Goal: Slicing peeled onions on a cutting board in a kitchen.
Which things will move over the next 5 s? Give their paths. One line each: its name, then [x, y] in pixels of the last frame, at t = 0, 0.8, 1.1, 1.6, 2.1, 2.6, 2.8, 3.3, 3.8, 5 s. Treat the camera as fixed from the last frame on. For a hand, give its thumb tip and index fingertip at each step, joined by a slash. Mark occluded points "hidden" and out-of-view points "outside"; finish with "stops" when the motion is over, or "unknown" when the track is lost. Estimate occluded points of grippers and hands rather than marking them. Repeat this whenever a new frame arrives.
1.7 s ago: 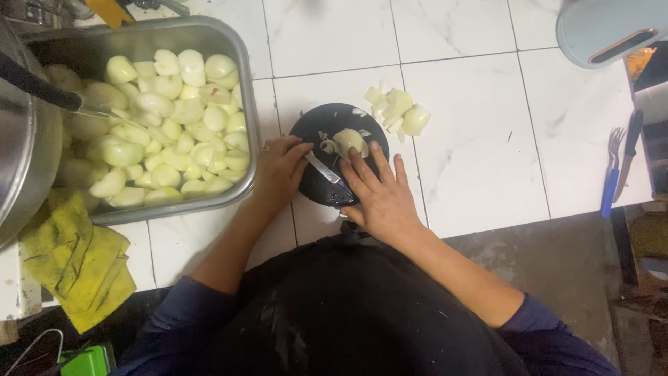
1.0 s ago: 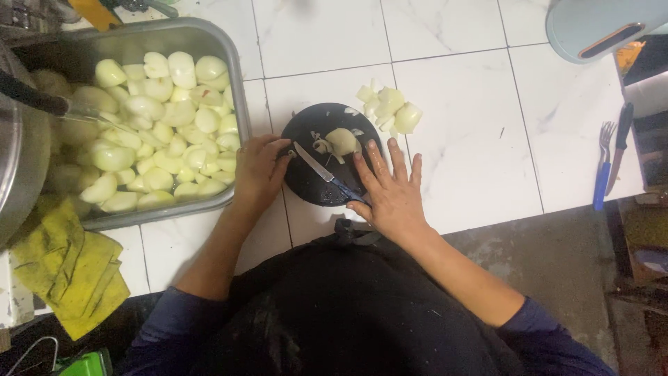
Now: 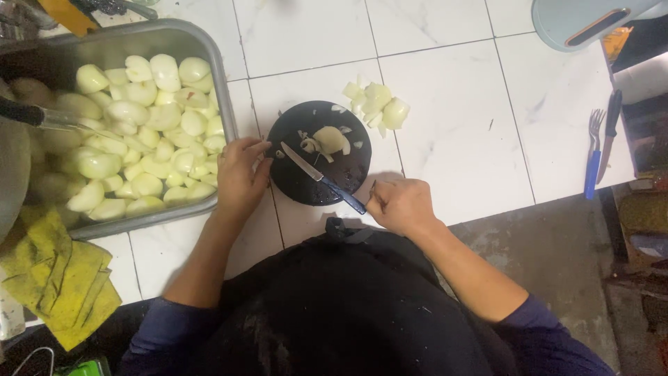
left hand: [267, 161]/[266, 144] [266, 162]/[263, 146] [265, 165]/[262, 148] [230, 163]/[224, 150] [82, 130]/[75, 113] [159, 144]/[136, 119] [146, 124]/[154, 104] [166, 140]/[175, 126] [160, 141]/[179, 123] [171, 175]/[164, 160]
right hand: [374, 193]/[385, 200] [471, 149]/[387, 126] [455, 143]/[399, 138] [368, 109]/[338, 136] [134, 82]/[123, 97] [156, 49]/[116, 57] [157, 41]/[115, 48] [149, 59]/[102, 72] [140, 54]/[102, 72] [185, 171]/[201, 168]

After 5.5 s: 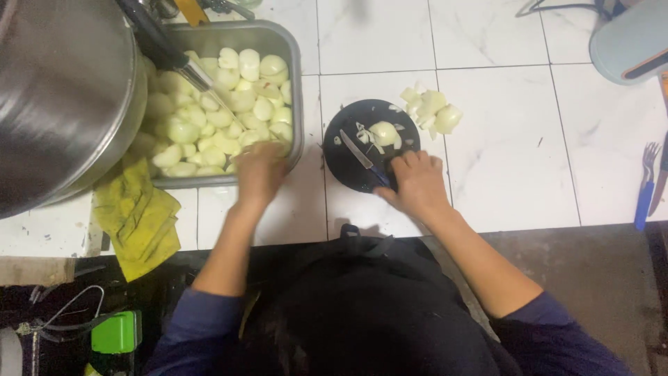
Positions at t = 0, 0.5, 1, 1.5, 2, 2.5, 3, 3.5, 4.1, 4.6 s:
blue-handled knife: [368, 164] [397, 147] [422, 135] [450, 119] [456, 131] [437, 153] [406, 149] [395, 147] [387, 140] [383, 144]
peeled onion piece: [384, 134] [388, 135] [413, 113] [415, 107] stops
peeled onion piece: hidden hidden hidden hidden hidden [304, 136] [371, 135] stops
left hand: [285, 162]/[281, 147] [315, 119]/[315, 103] [248, 135]/[245, 126] [234, 134]/[232, 133] [254, 150]/[243, 136] [306, 139]/[303, 123] [362, 137]/[371, 123] [366, 134]/[376, 127] [368, 133]/[376, 124] [363, 133]/[372, 127]
right hand: [376, 193]/[392, 168] [407, 174]/[413, 158] [434, 161]/[435, 145] [465, 154]/[458, 143] [461, 163]/[453, 152] [430, 186]/[430, 174] [408, 184]/[408, 149] [401, 181]/[397, 148] [401, 176]/[390, 145] [393, 173]/[385, 141]

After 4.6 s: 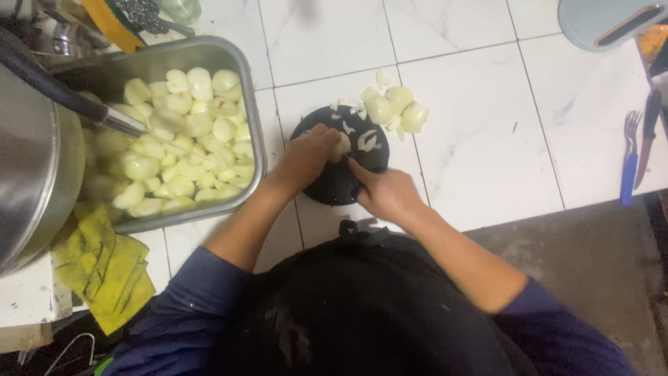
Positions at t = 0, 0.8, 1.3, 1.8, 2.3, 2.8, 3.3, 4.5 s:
blue-handled knife: [348, 157] [344, 159] [345, 163] [339, 160] [337, 158] [333, 158] [328, 151] [384, 149]
peeled onion piece: [338, 145] [339, 144] [339, 144] [336, 143] [338, 141] [339, 141] [337, 142] [381, 124]
left hand: [327, 146]/[335, 139] [329, 150]/[333, 137] [328, 148]/[330, 139] [323, 145]/[325, 139] [324, 144]/[322, 139] [319, 149]/[318, 140] [304, 147]/[299, 134] [226, 171]/[218, 151]
right hand: [364, 185]/[351, 151] [360, 190]/[347, 154] [359, 197]/[347, 162] [352, 194]/[342, 158] [349, 195]/[340, 159] [348, 192]/[338, 160] [343, 187]/[329, 152] [395, 183]/[391, 152]

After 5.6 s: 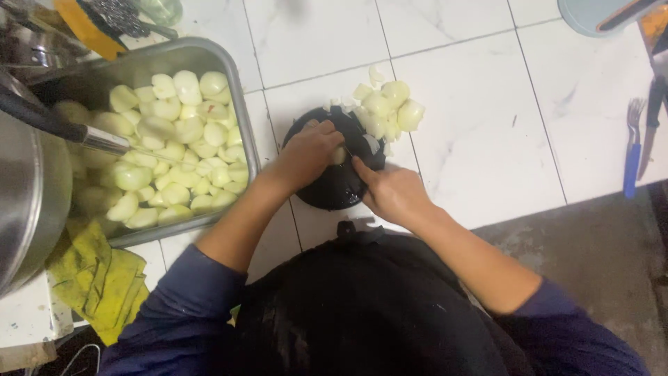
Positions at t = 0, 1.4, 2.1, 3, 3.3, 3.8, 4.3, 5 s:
blue-handled knife: [353, 157] [340, 158] [340, 166] [328, 159] [328, 158] [351, 154] [339, 193] [312, 165]
left hand: [329, 152]/[336, 147] [333, 152]/[331, 145] [328, 153]/[326, 147] [324, 155]/[321, 149] [319, 156]/[320, 150] [310, 156]/[308, 149] [223, 173]/[220, 159] [243, 181]/[239, 170]
right hand: [372, 195]/[358, 159] [359, 192]/[345, 157] [355, 196]/[344, 162] [345, 192]/[331, 156] [345, 195]/[330, 158] [363, 190]/[351, 152] [360, 190]/[352, 178] [313, 188]/[304, 155]

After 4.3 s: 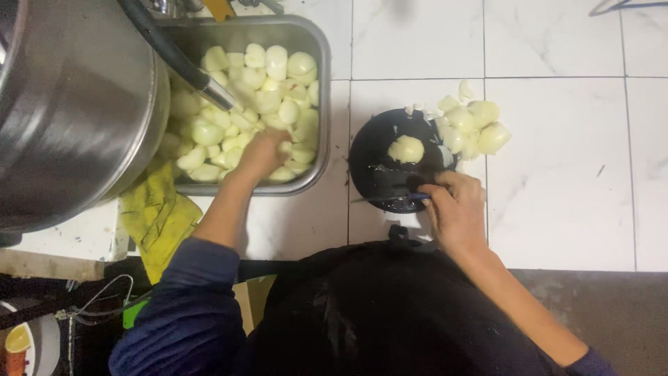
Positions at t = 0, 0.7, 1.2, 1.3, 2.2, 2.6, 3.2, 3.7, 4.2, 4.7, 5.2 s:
blue-handled knife: [405, 197] [383, 164] [467, 148] [458, 152] [444, 180] [432, 175] [433, 179] [428, 178] [427, 181] [421, 176] [421, 173]
peeled onion piece: [406, 149] [407, 150] [499, 100] stops
large peeled onion piece: hidden hidden [303, 148] [336, 144] [412, 167] [413, 166] [414, 166] [415, 167] [415, 166] [412, 160] [412, 156]
left hand: [288, 149]/[288, 136] [303, 162]/[300, 150] [309, 153]/[295, 138] [341, 154]/[330, 139] [407, 176]/[420, 154] [408, 174]/[420, 158] [406, 171]/[417, 152] [406, 170]/[417, 153] [405, 167]/[418, 149] [405, 168]/[412, 149] [403, 168]/[406, 150]
right hand: [427, 201]/[424, 187] [378, 186]/[378, 152] [453, 155]/[457, 158] [454, 169]/[465, 178] [453, 215]/[458, 184] [439, 211]/[440, 184] [436, 213]/[441, 188] [436, 210]/[435, 183] [433, 210]/[435, 186] [432, 206]/[429, 181] [433, 205]/[430, 179]

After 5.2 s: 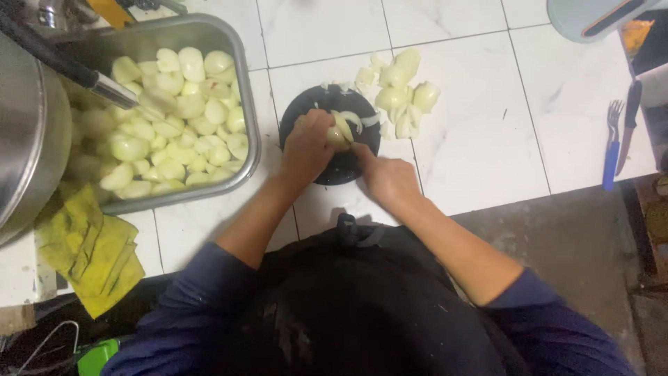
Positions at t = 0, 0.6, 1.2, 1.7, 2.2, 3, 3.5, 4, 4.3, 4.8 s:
blue-handled knife: [350, 144] [348, 152] [348, 150] [335, 136] [362, 158] [358, 147] [363, 143] [347, 149] [344, 141] [338, 129]
large peeled onion piece: [337, 129] [335, 131] [332, 128] [331, 122] [337, 121] [345, 110] [344, 112] [345, 111] [344, 115] [345, 108]
left hand: [332, 142]/[329, 124] [334, 144]/[325, 122] [332, 145]/[322, 124] [324, 140]/[319, 118] [325, 139]/[325, 115] [320, 134]/[326, 114] [339, 145]/[324, 126] [337, 138]/[325, 124] [323, 135]/[324, 124] [319, 132]/[320, 128]
right hand: [368, 171]/[360, 148] [361, 180]/[355, 156] [364, 179]/[357, 155] [354, 160]/[339, 140] [376, 184]/[374, 162] [376, 191]/[368, 152] [382, 184]/[374, 151] [356, 183]/[353, 151] [356, 176]/[347, 139] [354, 169]/[343, 136]

